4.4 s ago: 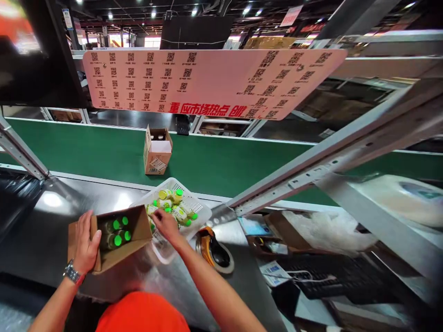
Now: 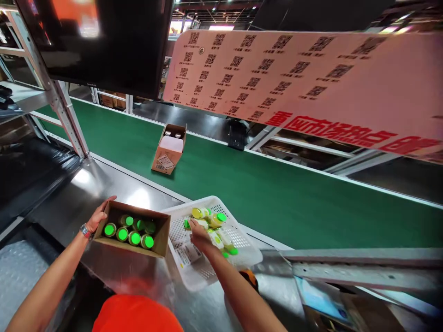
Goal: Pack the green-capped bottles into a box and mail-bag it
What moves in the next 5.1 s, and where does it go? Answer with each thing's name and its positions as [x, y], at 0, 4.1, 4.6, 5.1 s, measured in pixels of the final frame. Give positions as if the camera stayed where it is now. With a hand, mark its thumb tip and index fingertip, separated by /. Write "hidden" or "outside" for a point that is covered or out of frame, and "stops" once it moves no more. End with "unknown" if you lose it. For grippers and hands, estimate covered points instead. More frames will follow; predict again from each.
plain brown cardboard box: [133, 235] [159, 264] stops
green-capped bottle: [197, 224] [154, 237] [154, 237] hidden
green-capped bottle: hidden [229, 246] [237, 246] hidden
left hand: [107, 214]/[117, 199] [128, 239]/[133, 217] [133, 231]/[141, 216] [134, 230]/[141, 215]
right hand: [190, 232]/[186, 226] [223, 249]/[226, 243] [233, 244]/[229, 246] unknown

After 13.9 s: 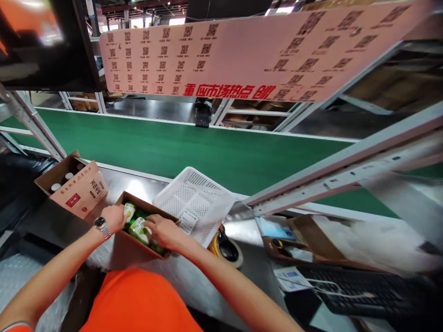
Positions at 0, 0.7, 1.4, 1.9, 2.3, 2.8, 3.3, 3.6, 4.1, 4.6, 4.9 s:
left hand: [123, 212]/[120, 206] [119, 222]/[120, 205] [123, 218]/[123, 198] [117, 220]/[124, 201] [120, 218]/[122, 199] [115, 215]/[121, 200] [115, 214]/[120, 197] [124, 222]/[131, 206] [125, 244]/[135, 212] [128, 241]/[131, 220] [128, 245]/[132, 220]
right hand: [152, 236]/[143, 226] [150, 238]/[156, 243] [143, 235]/[142, 231] [131, 233]/[129, 214] [128, 227]/[128, 213] [132, 219]/[129, 205] [136, 212]/[135, 196] [137, 211]/[134, 195] [147, 226]/[146, 223] [145, 236]/[144, 231] [144, 239]/[140, 228]

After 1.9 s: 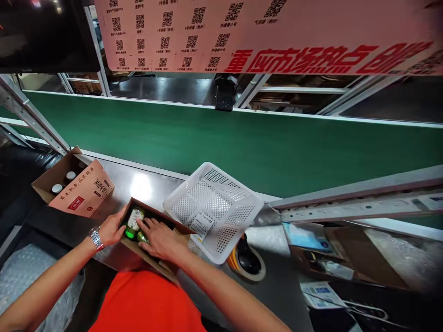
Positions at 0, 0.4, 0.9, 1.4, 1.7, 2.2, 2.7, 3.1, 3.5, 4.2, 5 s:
green-capped bottle: [143, 235] [144, 236] [145, 237] [146, 238] [146, 238] [149, 235] [149, 236] [148, 239] [151, 242] [151, 242] hidden
left hand: [123, 226]/[130, 204] [126, 224]/[127, 201] [120, 219]/[127, 202] [121, 218]/[125, 199] [131, 227]/[138, 209] [132, 254]/[142, 214] [136, 251]/[138, 223] [135, 256]/[139, 224] [136, 253]/[138, 225] [138, 244]/[138, 226] [133, 220]/[136, 204]
right hand: [139, 241]/[136, 218] [135, 234]/[135, 217] [139, 225]/[136, 208] [144, 217]/[142, 200] [146, 215]/[142, 198] [157, 234]/[155, 230] [155, 248]/[153, 240] [154, 249]/[148, 235] [162, 279]/[161, 259] [182, 282]/[170, 264] [141, 236]/[151, 226]

